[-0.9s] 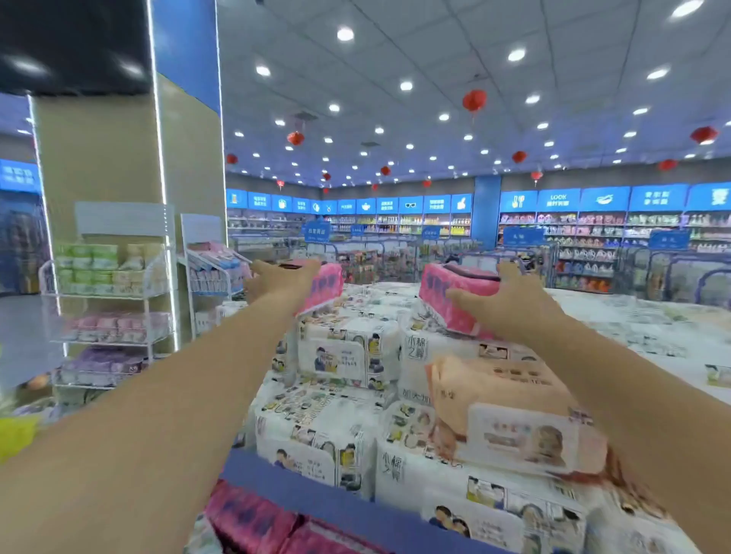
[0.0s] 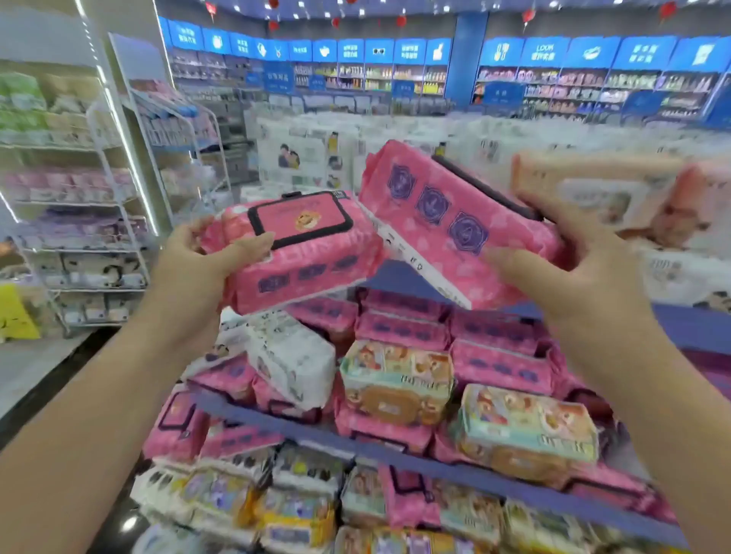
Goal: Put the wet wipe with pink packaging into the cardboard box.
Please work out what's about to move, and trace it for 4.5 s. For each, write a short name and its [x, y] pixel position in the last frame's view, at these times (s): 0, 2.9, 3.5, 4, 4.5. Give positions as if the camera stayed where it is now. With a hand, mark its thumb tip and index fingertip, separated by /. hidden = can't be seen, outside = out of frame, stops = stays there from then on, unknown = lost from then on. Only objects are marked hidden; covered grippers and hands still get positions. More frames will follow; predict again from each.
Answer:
pink wet wipe pack with black-rimmed lid: [297, 249] hidden hidden outside outside
pink wet wipe pack with black-rimmed lid: [457, 225] hidden outside outside outside

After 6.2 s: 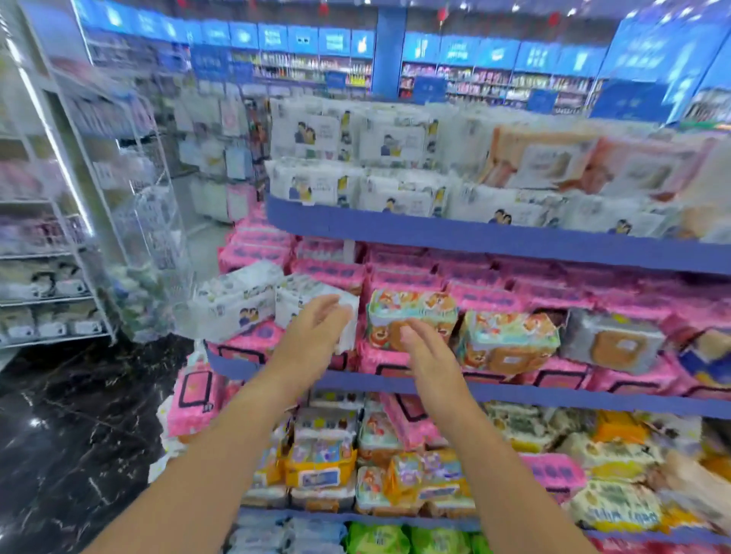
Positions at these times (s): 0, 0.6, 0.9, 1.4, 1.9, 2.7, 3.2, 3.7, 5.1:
peach baby wipe pack: [539, 160] [575, 129] [573, 136] [588, 139] [381, 416] outside outside outside hidden
pale pink baby wipe pack: [640, 169] [640, 169] [622, 166] [644, 170] [514, 403] outside outside outside hidden
left hand: [352, 289]/[347, 280] [555, 120]/[517, 106] [569, 140]/[528, 121] [565, 174]/[533, 147] [375, 443]/[354, 412] outside outside outside [292, 392]/[287, 380]
right hand: [411, 313]/[411, 301] [612, 110]/[612, 97] [626, 167]/[638, 129] [659, 181]/[671, 153] [521, 423]/[506, 385] outside outside outside [369, 411]/[375, 398]

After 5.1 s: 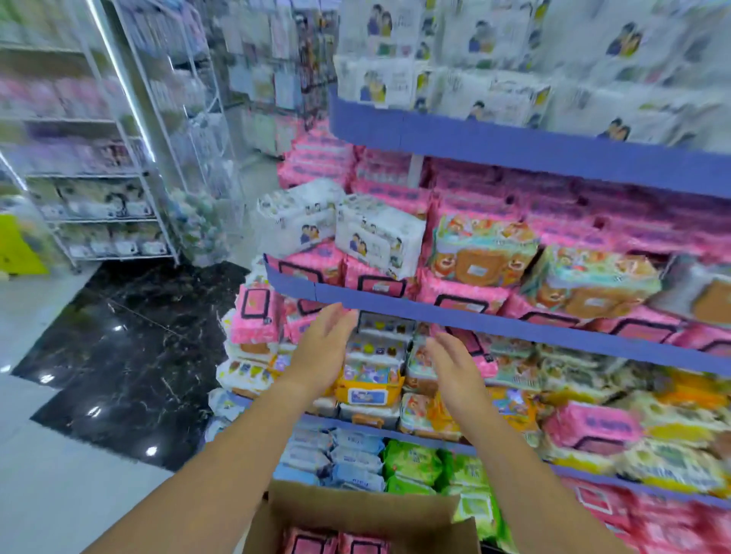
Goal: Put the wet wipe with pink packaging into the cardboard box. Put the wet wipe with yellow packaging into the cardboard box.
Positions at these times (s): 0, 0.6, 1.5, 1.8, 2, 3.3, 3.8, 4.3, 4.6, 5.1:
pink wet wipe pack with black-rimmed lid: [255, 312] [255, 312] [247, 338] [235, 385] [251, 472] [300, 540] [307, 531] stops
pink wet wipe pack with black-rimmed lid: [302, 320] [302, 320] [310, 321] [326, 364] [341, 444] [360, 549] [356, 538] stops
left hand: [351, 312]/[344, 302] [256, 309]/[255, 326] [248, 321]/[254, 334] [229, 370]/[241, 379] [251, 454]/[260, 459] [308, 525]/[311, 535] [324, 521]/[323, 529] [331, 464]/[330, 457] [304, 450]/[293, 458] [306, 483]/[305, 464]
right hand: [428, 340]/[433, 330] [354, 322]/[363, 326] [319, 317]/[330, 322] [336, 367]/[344, 369] [351, 447]/[361, 445] [365, 541]/[367, 548] [366, 529]/[370, 529] [361, 482]/[368, 473] [346, 457]/[355, 449] [326, 473]/[337, 453]

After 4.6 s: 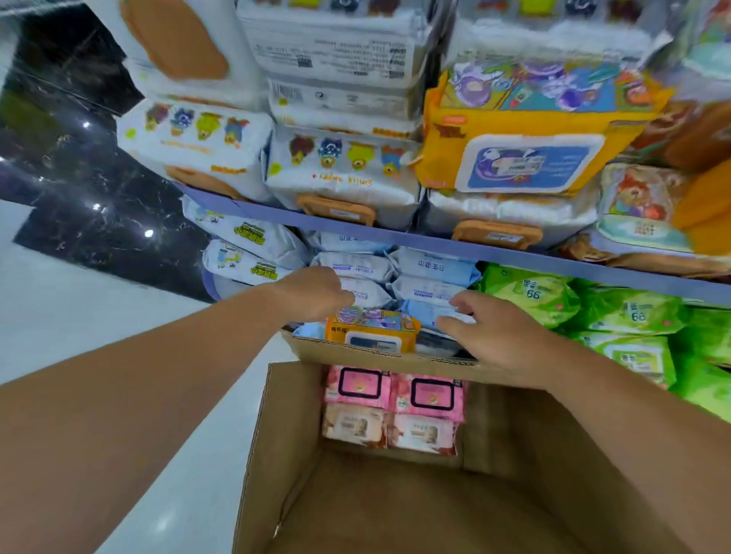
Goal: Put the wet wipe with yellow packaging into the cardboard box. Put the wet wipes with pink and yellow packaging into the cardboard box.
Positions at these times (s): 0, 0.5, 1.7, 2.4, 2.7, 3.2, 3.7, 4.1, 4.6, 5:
yellow wet wipe pack with blue label: [371, 331] [369, 326] [335, 324] [373, 456] [364, 433] [353, 431] [353, 423] stops
yellow wet wipe pack with blue label: [537, 131] [537, 131] [555, 138] [455, 480] [428, 458] [427, 441] [420, 433] stops
left hand: [348, 298]/[329, 310] [357, 341]/[352, 311] [303, 333]/[304, 292] [380, 453]/[369, 440] [368, 430]/[359, 422] [366, 420]/[362, 428] [359, 419]/[357, 430] [401, 445]/[401, 449] unknown
right hand: [435, 313]/[446, 296] [390, 327]/[404, 295] [603, 219]/[627, 95] [450, 507]/[462, 464] [422, 471]/[435, 430] [425, 432]/[436, 435] [429, 432]/[438, 428] [465, 470]/[461, 462] unknown

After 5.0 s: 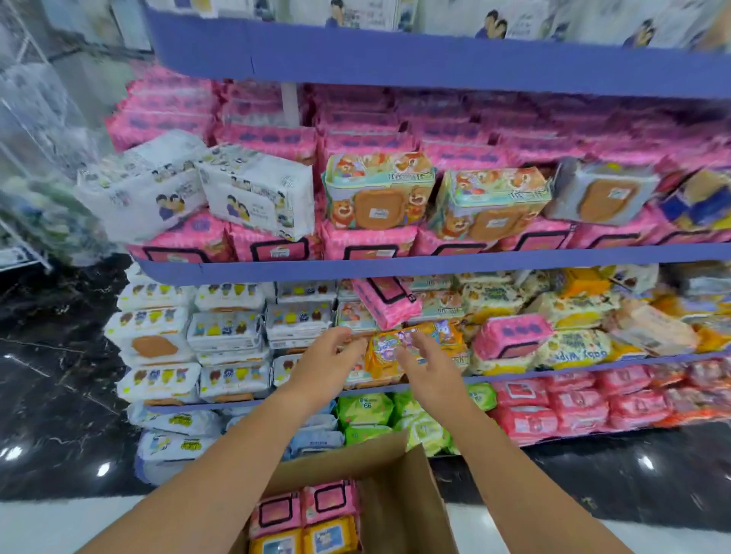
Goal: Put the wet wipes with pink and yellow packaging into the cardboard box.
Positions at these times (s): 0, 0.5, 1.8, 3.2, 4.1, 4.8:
pink wet wipe pack with black-rimmed lid: [386, 300] [395, 298] [268, 518] [280, 506] [291, 502] [291, 502]
yellow wet wipe pack with blue label: [413, 347] [405, 346] [390, 507] [381, 510] [383, 524] [383, 524]
left hand: [364, 333]/[353, 325] [390, 276]/[382, 295] [275, 511]/[273, 511] [281, 502]/[288, 516] [358, 417]/[348, 404] [534, 332]/[510, 317]
right hand: [396, 344]/[408, 327] [444, 345]/[445, 312] [387, 500]/[405, 485] [362, 497]/[369, 503] [420, 437]/[427, 425] [583, 316]/[584, 307]

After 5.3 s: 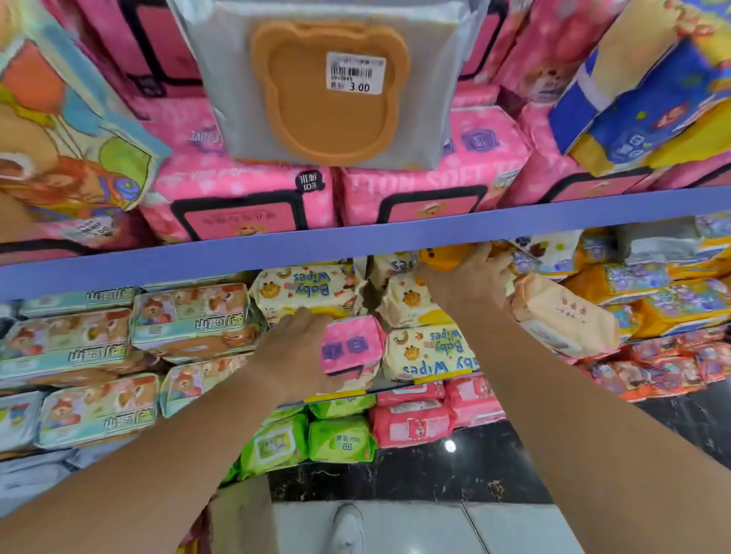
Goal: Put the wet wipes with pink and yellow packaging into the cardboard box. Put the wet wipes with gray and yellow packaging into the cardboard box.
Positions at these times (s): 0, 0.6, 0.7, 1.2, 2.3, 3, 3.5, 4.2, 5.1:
pink wet wipe pack with black-rimmed lid: [343, 346] [303, 390] [273, 420] outside outside [152, 539] [153, 537] outside hidden
yellow wet wipe pack with blue label: [448, 257] [424, 287] [409, 310] outside [205, 551] [226, 545] [226, 545] [226, 545] hidden
left hand: [347, 383]/[332, 323] [297, 401]/[280, 349] [266, 425]/[253, 377] outside/[28, 549] outside [135, 539]/[154, 508] outside/[159, 511] outside unknown
right hand: [419, 259]/[483, 242] [399, 327]/[462, 286] [389, 363]/[452, 320] outside outside/[240, 542] outside/[194, 538] [171, 543]/[183, 534] outside outside/[650, 154]

